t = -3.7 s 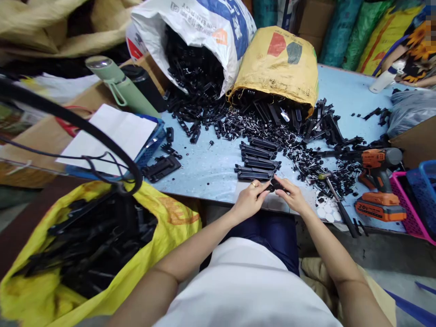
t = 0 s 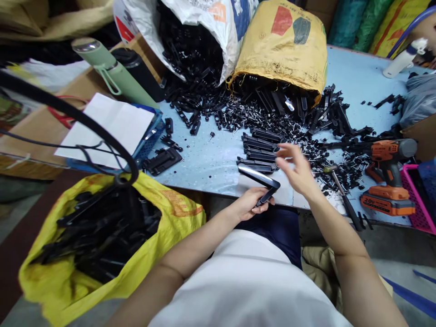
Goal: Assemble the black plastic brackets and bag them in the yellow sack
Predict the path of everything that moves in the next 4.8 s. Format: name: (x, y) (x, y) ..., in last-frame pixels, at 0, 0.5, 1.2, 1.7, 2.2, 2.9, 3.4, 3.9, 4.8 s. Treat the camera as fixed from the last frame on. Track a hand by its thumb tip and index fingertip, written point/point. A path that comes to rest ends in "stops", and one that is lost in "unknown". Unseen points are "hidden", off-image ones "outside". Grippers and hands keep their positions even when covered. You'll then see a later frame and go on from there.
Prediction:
black hinged plastic bracket: (264, 182) (263, 176) (272, 170) (271, 170) (270, 171) (265, 179) (277, 185) stops
left hand: (272, 192)/(275, 195) (275, 188)/(268, 203) (276, 189)/(270, 197) (274, 185)/(271, 194) (272, 185)/(271, 196) (273, 181)/(279, 186) (274, 185)/(278, 182) (272, 187)/(279, 185) (274, 186)/(278, 181)
right hand: (266, 165)/(264, 153) (260, 169)/(256, 165) (271, 158)/(274, 160) (270, 157)/(274, 159) (268, 158)/(272, 161) (275, 193)/(273, 182) (281, 190)/(282, 186) (281, 188)/(278, 188) (280, 187)/(284, 188)

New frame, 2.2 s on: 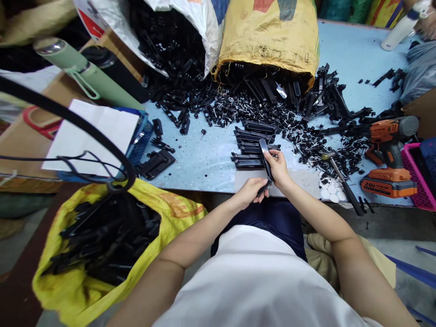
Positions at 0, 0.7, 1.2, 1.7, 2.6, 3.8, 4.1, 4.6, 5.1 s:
black hinged plastic bracket: (266, 163) (262, 172) (276, 177) (273, 176) (275, 177) (281, 181) (280, 179) (278, 180) (276, 179)
left hand: (270, 177)/(269, 188) (271, 173)/(277, 178) (273, 177)/(277, 174) (271, 179)/(277, 176) (273, 178)/(276, 173) (280, 179)/(278, 179) (278, 181)/(280, 176) (274, 179)/(277, 174) (272, 184)/(278, 181)
right hand: (263, 150)/(268, 152) (274, 186)/(271, 174) (280, 181)/(280, 177) (280, 180)/(277, 180) (278, 179)/(283, 179) (283, 183)/(282, 184) (284, 181)/(282, 183) (282, 179)/(285, 178) (283, 179)/(287, 177)

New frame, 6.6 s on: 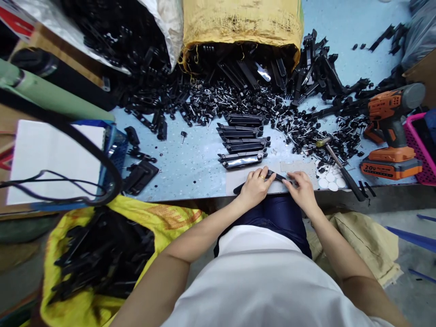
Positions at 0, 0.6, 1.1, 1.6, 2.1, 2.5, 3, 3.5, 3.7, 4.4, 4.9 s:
black hinged plastic bracket: (272, 175) (274, 175) (276, 155) (284, 170) (284, 169) (283, 174) (280, 175) (266, 171) (264, 174) (269, 174) (269, 176)
long black plastic arm: hidden hidden hidden (335, 112) (335, 112) (335, 112) (335, 112) (335, 112) (342, 109) (283, 187) (285, 184)
left hand: (267, 182)/(274, 175) (268, 182)/(275, 173) (259, 175)/(262, 161) (269, 171)/(272, 174) (275, 178)/(278, 170) (271, 179)/(278, 166) (267, 179)/(277, 163) (254, 172)/(251, 163) (258, 182)/(251, 168) (275, 178)/(273, 167) (280, 190)/(273, 171)
right hand: (285, 178)/(285, 174) (281, 182)/(281, 174) (276, 180)/(268, 179) (271, 189)/(267, 189) (290, 172)/(291, 168) (281, 184)/(276, 164) (279, 185)/(279, 156) (290, 136)/(288, 131) (317, 99)/(327, 97) (288, 187)/(293, 181) (284, 185)/(289, 180)

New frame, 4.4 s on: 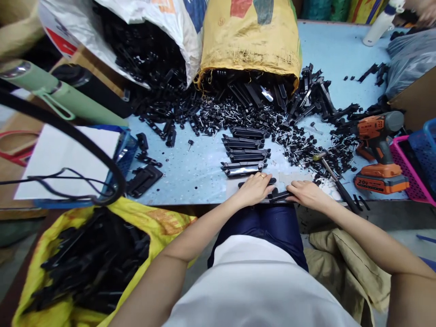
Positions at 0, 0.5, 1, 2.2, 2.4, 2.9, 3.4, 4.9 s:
black hinged plastic bracket: (268, 183) (267, 186) (266, 188) (254, 188) (255, 188) (258, 187) (264, 186) hidden
left hand: (273, 188)/(272, 178) (278, 200)/(272, 181) (276, 198)/(271, 185) (236, 180)/(238, 179) (238, 181)/(240, 180) (242, 187)/(246, 183) (255, 197)/(259, 186) (266, 165)/(250, 148)
right hand: (286, 197)/(290, 192) (282, 195)/(287, 191) (282, 193)/(285, 191) (285, 147)/(284, 145) (288, 148)/(285, 147) (280, 177)/(276, 178) (279, 190)/(272, 185) (374, 147)/(402, 137)

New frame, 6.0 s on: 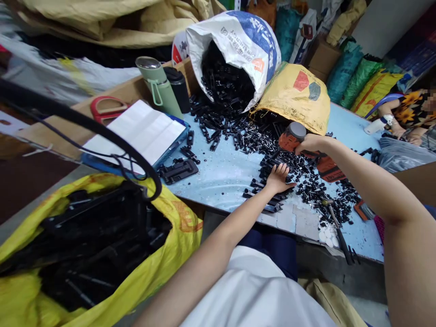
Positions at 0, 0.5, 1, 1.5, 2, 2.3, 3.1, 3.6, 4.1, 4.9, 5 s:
orange cordless drill: (310, 150) (294, 144) (294, 160) (285, 176) (273, 185) (283, 183) (308, 178) (322, 175) (322, 191) (323, 215) (332, 221)
left hand: (295, 183)/(287, 168) (295, 183)/(287, 168) (295, 194)/(285, 177) (294, 198)/(285, 180) (294, 198)/(287, 180) (292, 197)/(283, 179) (280, 178)/(278, 167) (279, 187)/(277, 178) (275, 216)/(277, 192) (273, 213)/(275, 194) (273, 213)/(274, 193)
right hand: (294, 154)/(297, 153) (284, 156)/(289, 155) (286, 170)/(287, 169) (278, 185)/(276, 180) (269, 193)/(269, 190) (276, 192)/(274, 186) unknown

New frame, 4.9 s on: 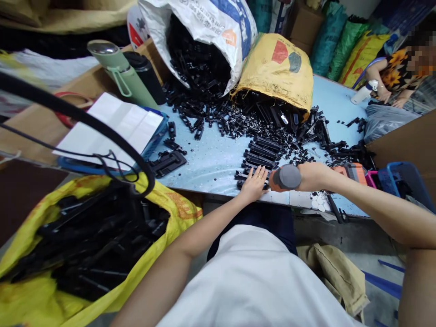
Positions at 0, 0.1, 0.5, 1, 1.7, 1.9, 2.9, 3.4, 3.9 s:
orange cordless drill: (308, 178) (318, 183) (365, 177) (362, 179) (362, 179) (362, 179) hidden hidden hidden
bunch of black plastic brackets: (259, 163) (259, 163) (259, 163) (259, 163) (260, 165) (256, 173) (94, 219) (119, 220) (117, 212)
left hand: (268, 190)/(267, 172) (268, 190)/(267, 171) (269, 193)/(267, 172) (243, 180)/(242, 179) (259, 182)/(258, 187) (258, 173)/(255, 173) (58, 232)/(22, 234) (141, 247)/(146, 238) (152, 235)/(158, 216)
right hand: (295, 187)/(295, 182) (303, 192)/(299, 185) (344, 166)/(349, 168) (345, 156)/(350, 157) (267, 153)/(264, 143) (258, 162)/(259, 157) (102, 219)/(124, 188) (103, 209)/(134, 175) (102, 200)/(117, 176)

